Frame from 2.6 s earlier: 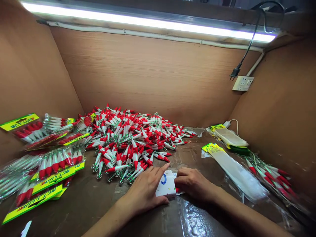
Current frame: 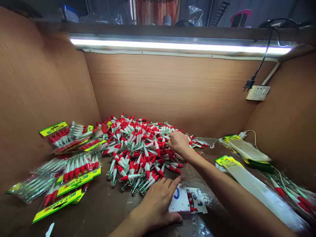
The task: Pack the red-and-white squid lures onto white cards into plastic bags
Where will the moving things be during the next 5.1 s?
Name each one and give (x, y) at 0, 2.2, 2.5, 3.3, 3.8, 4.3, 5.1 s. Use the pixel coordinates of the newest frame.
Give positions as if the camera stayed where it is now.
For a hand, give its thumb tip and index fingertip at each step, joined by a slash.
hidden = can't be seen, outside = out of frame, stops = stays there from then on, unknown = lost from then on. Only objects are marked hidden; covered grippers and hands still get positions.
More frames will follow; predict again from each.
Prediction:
white card sleeve with blue lettering: (186, 201) (188, 199) (188, 199) (189, 193) (190, 195) (189, 193) (195, 201)
single red-and-white squid lure: hidden hidden hidden (208, 172) (206, 171) (203, 180) (199, 190)
bunch of red-and-white squid lures: (191, 202) (193, 201) (194, 202) (194, 195) (196, 197) (195, 196) (201, 203)
left hand: (182, 226)/(182, 178) (183, 222)/(184, 172) (182, 222)/(184, 172) (184, 211)/(183, 167) (184, 213)/(184, 169) (184, 212)/(183, 168) (191, 219)/(194, 188)
right hand: (170, 139)/(170, 140) (189, 144)/(190, 142) (189, 145)/(191, 142) (220, 173)/(218, 174) (215, 169)/(215, 174) (212, 176)/(215, 182) (209, 178)/(207, 176)

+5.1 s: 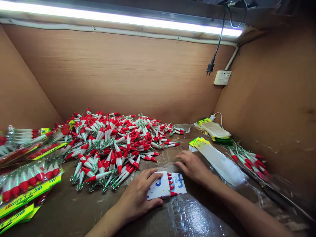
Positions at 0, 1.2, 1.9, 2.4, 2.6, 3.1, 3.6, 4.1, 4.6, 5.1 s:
white card sleeve with blue lettering: (166, 185) (163, 193) (162, 190) (162, 190) (154, 191) (179, 185) (206, 192) (203, 209) (183, 210) (183, 211)
clear plastic bag with yellow header: (216, 160) hidden (120, 175) (120, 187) (98, 186) (119, 181) (147, 195) (154, 195) (143, 190) (137, 193)
bunch of red-and-white squid lures: (171, 185) (168, 194) (168, 190) (168, 190) (174, 189) (188, 187) (200, 185) (194, 203) (170, 204) (170, 205)
left hand: (160, 202)/(164, 174) (156, 199)/(150, 162) (132, 160)/(135, 161) (137, 172)/(136, 179) (127, 160)/(131, 167) (137, 170)/(142, 168) (152, 187)/(156, 184) (160, 203)/(163, 197) (173, 236)/(167, 197) (166, 212)/(166, 206)

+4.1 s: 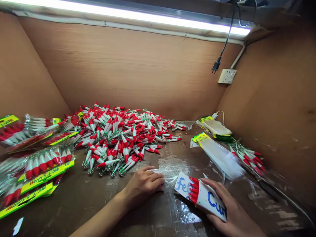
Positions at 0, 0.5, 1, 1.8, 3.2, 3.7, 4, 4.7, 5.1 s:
white card sleeve with blue lettering: (201, 195) (184, 195) (183, 196) (184, 195) (177, 189) (169, 186) (169, 178) (146, 144) (160, 155)
clear plastic bag with yellow header: (162, 175) (152, 173) (150, 176) (151, 175) (148, 181) (138, 181) (138, 180) (147, 169) (151, 178)
bunch of red-and-white squid lures: (194, 190) (171, 190) (172, 191) (171, 186) (163, 188) hidden hidden hidden hidden
left hand: (163, 187)/(165, 183) (175, 214)/(169, 183) (168, 195)/(169, 190) (173, 195)/(170, 188) (171, 215)/(171, 168) (169, 209)/(173, 167) (172, 194)/(170, 164) (157, 166)/(158, 142) (168, 185)/(174, 154)
right hand: (212, 211)/(201, 181) (190, 212)/(183, 173) (189, 211)/(183, 172) (186, 209)/(182, 177) (178, 208)/(172, 180) (174, 202)/(156, 166) (168, 195)/(169, 148) (179, 156)/(181, 136) (168, 167)/(150, 140)

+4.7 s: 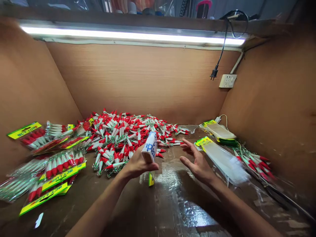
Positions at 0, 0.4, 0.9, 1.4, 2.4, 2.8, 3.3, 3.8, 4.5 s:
white card sleeve with blue lettering: (150, 147) (162, 157) (163, 142) (165, 145) (159, 149) (158, 151) (158, 155) (157, 158) (158, 153)
clear plastic bag with yellow header: (151, 170) (154, 178) (152, 168) (154, 171) (159, 177) (158, 176) (160, 178) (163, 176) (162, 174)
left hand: (160, 167)/(161, 145) (170, 185)/(176, 157) (164, 166)/(169, 153) (161, 174)/(173, 157) (173, 169)/(170, 158) (172, 171)/(169, 153) (172, 175)/(169, 155) (172, 177)/(169, 161) (172, 172)/(168, 157)
right hand: (180, 158)/(182, 139) (169, 167)/(153, 143) (165, 136)/(163, 126) (167, 138)/(167, 132) (154, 149)/(153, 133) (154, 146)/(153, 133) (155, 159)/(153, 147) (155, 160)/(149, 145) (154, 155)/(151, 143)

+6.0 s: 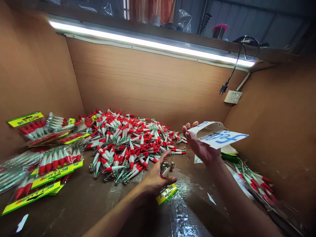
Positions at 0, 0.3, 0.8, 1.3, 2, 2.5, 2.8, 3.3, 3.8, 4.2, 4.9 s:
white card sleeve with blue lettering: (215, 134) (194, 139) (185, 169) (190, 163) stops
clear plastic bag with yellow header: (166, 179) (165, 179) (165, 182) (164, 184) (168, 194) (169, 201) (170, 191) (171, 193) (172, 195) stops
bunch of red-and-white squid lures: (166, 170) (165, 170) (164, 171) (164, 175) (168, 189) (169, 195) (172, 187) (173, 188) (174, 190) stops
left hand: (177, 180)/(171, 152) (176, 180)/(170, 153) (176, 180)/(170, 152) (174, 184)/(172, 166) (169, 190)/(173, 157) (172, 187)/(178, 166) (173, 174)/(175, 177) (175, 175)/(176, 178) (176, 177)/(177, 179) (177, 176)/(179, 180) (177, 183)/(177, 174)
right hand: (210, 126)/(190, 123) (207, 127)/(195, 128) (194, 164)/(193, 156) (168, 162)/(162, 159) (172, 168)/(168, 167) (174, 175)/(176, 176) (179, 171)/(181, 171) (180, 168)/(181, 170) (180, 172)/(180, 174) stops

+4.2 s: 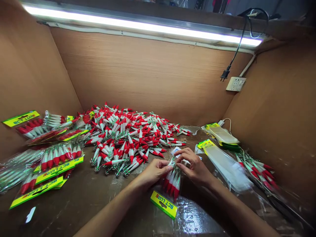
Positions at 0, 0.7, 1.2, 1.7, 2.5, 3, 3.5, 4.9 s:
clear plastic bag with yellow header: (169, 186) (170, 188) (170, 186) (171, 184) (170, 183) (169, 170) (170, 168) (174, 187)
bunch of red-and-white squid lures: (171, 181) (171, 182) (170, 181) (172, 178) (171, 178) (169, 166) (170, 165) (175, 182)
left hand: (175, 168)/(178, 171) (176, 174)/(176, 166) (176, 172)/(173, 160) (175, 172)/(175, 165) (174, 172)/(172, 169) (170, 159)/(168, 158) (170, 160)/(169, 160) (177, 172)/(174, 167)
right hand: (179, 164)/(178, 165) (177, 163)/(177, 165) (174, 167)/(175, 168) (176, 161)/(176, 163) (177, 163)/(176, 165) (173, 163)/(173, 159) (174, 164)/(171, 161) (177, 160)/(174, 158)

